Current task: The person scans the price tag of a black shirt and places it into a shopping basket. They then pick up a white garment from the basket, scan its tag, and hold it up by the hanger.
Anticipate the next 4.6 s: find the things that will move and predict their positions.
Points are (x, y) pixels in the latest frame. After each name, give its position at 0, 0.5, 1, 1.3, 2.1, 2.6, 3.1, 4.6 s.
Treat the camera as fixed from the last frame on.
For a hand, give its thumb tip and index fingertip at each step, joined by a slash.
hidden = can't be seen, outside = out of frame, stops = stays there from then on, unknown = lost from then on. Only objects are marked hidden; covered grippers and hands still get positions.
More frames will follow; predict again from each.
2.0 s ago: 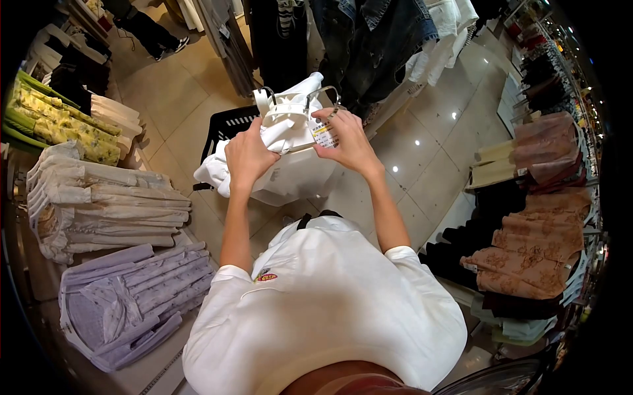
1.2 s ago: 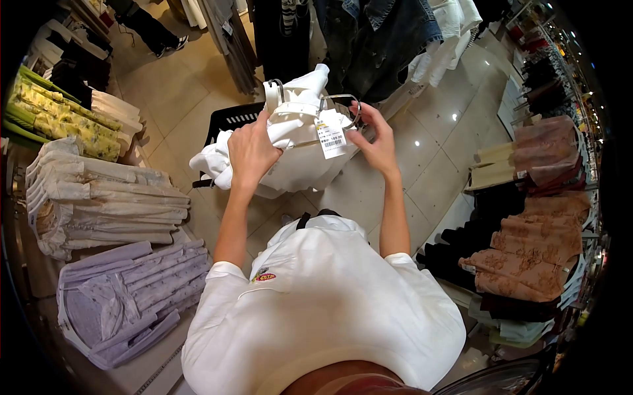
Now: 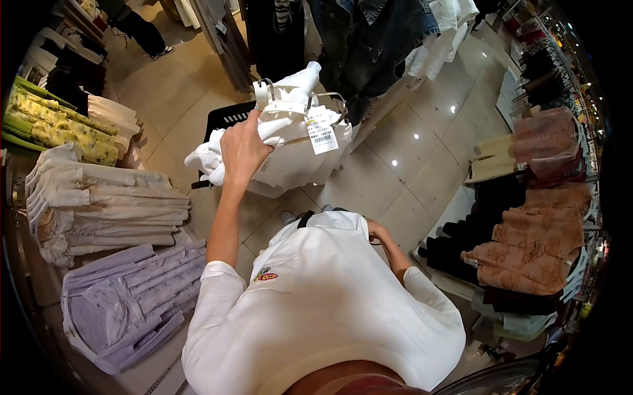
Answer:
black handheld barcode scanner: hidden (383, 236) (387, 178) (388, 173) (342, 165) (339, 165) (337, 166) (376, 232)
right hand: (353, 229)/(356, 230) (390, 246)/(383, 239) (388, 205)/(387, 190) (377, 193)/(379, 183) (334, 190)/(338, 180) (333, 190)/(336, 180) (331, 188)/(335, 180) (373, 247)/(362, 221)

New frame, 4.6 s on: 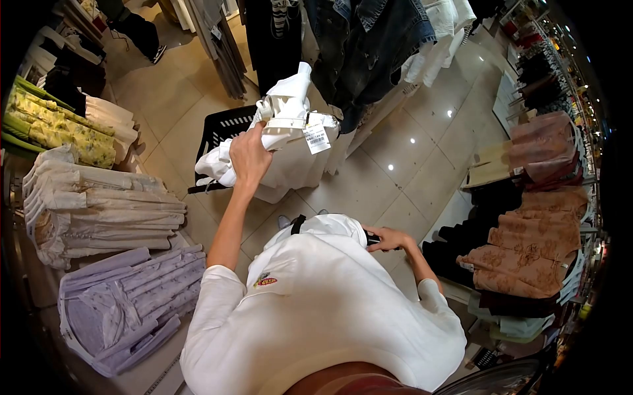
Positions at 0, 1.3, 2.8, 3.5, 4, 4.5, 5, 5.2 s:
white garment set on hanger: (287, 140) (299, 143) (306, 150) (315, 146) (310, 131) (310, 121) (322, 130) (322, 130)
left hand: (267, 145)/(263, 126) (283, 157)/(270, 130) (292, 172)/(276, 138) (275, 149)/(265, 128) (254, 124)/(241, 106) (262, 112)/(254, 90) (298, 113)/(296, 96) (305, 108)/(303, 96)
right hand: (368, 252)/(358, 227) (349, 241)/(351, 229) (338, 157)/(343, 144) (357, 159)/(364, 149) (360, 167)/(364, 161) (352, 163)/(355, 157) (340, 164)/(341, 160) (345, 161)/(358, 154)

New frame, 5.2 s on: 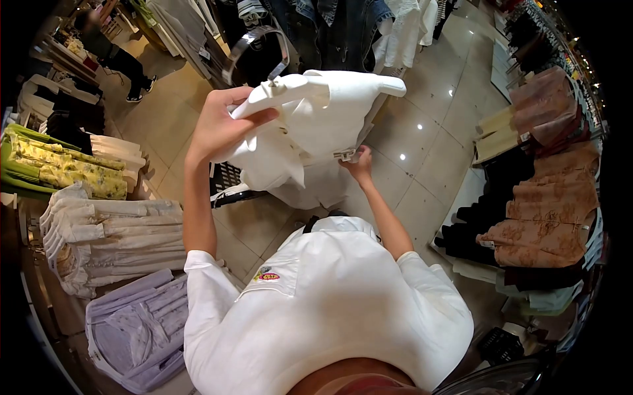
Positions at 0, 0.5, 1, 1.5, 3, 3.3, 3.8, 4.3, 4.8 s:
white garment set on hanger: (307, 130) (304, 127) (303, 129) (309, 137) (381, 131) (410, 146) (457, 142) (458, 139) (453, 123)
left hand: (271, 113)/(269, 102) (276, 105)/(280, 95) (265, 103)/(266, 94) (282, 107)/(282, 96) (375, 83)/(391, 63) (422, 110)/(438, 90) (420, 77)/(417, 42) (428, 115)/(421, 117) (431, 82)/(430, 86)
right hand: (342, 157)/(353, 147) (311, 138)/(332, 123) (386, 123)/(382, 112) (363, 196)/(357, 182) (442, 185)/(448, 180) (466, 145)/(482, 127) (507, 150)/(511, 137) (505, 144)/(507, 139) (495, 137)/(496, 130)

